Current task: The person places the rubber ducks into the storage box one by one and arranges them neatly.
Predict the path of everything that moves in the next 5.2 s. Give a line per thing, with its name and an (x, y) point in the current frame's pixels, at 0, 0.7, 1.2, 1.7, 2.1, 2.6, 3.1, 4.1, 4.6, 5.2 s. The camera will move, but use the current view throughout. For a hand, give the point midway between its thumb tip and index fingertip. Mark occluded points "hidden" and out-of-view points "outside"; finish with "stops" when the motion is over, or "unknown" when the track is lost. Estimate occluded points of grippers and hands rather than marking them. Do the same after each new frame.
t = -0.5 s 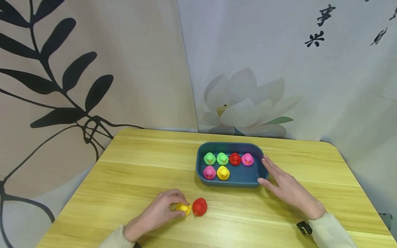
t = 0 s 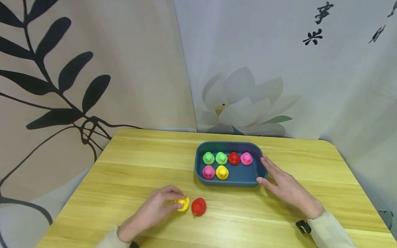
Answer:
yellow rubber duck: (182, 203) (195, 189) (211, 181) (227, 175) (233, 171) (236, 169) (235, 171) stops
left hand: (180, 203) (192, 189) (207, 182) (223, 176) (229, 170) (233, 168) (233, 170) (236, 173) (236, 174) (236, 169)

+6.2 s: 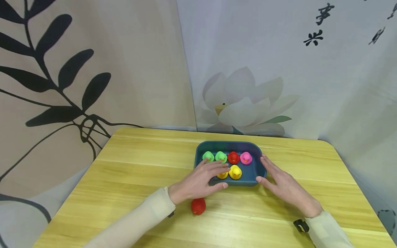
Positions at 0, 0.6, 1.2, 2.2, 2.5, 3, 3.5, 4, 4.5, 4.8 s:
red rubber duck: (198, 206) (198, 206) (198, 206) (198, 206) (198, 206) (199, 206) (204, 204) (220, 199) (238, 186) (245, 176)
left hand: (225, 177) (213, 184) (204, 194) (199, 204) (198, 205) (197, 210) (203, 206) (219, 201) (235, 187) (243, 175)

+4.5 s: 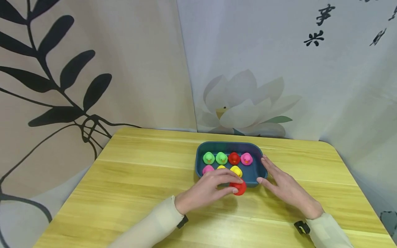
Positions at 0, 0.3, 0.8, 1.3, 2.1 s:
red rubber duck: (238, 187) (245, 177) (252, 171) (251, 174) (249, 176)
left hand: (236, 187) (243, 175) (251, 170) (251, 173) (250, 176)

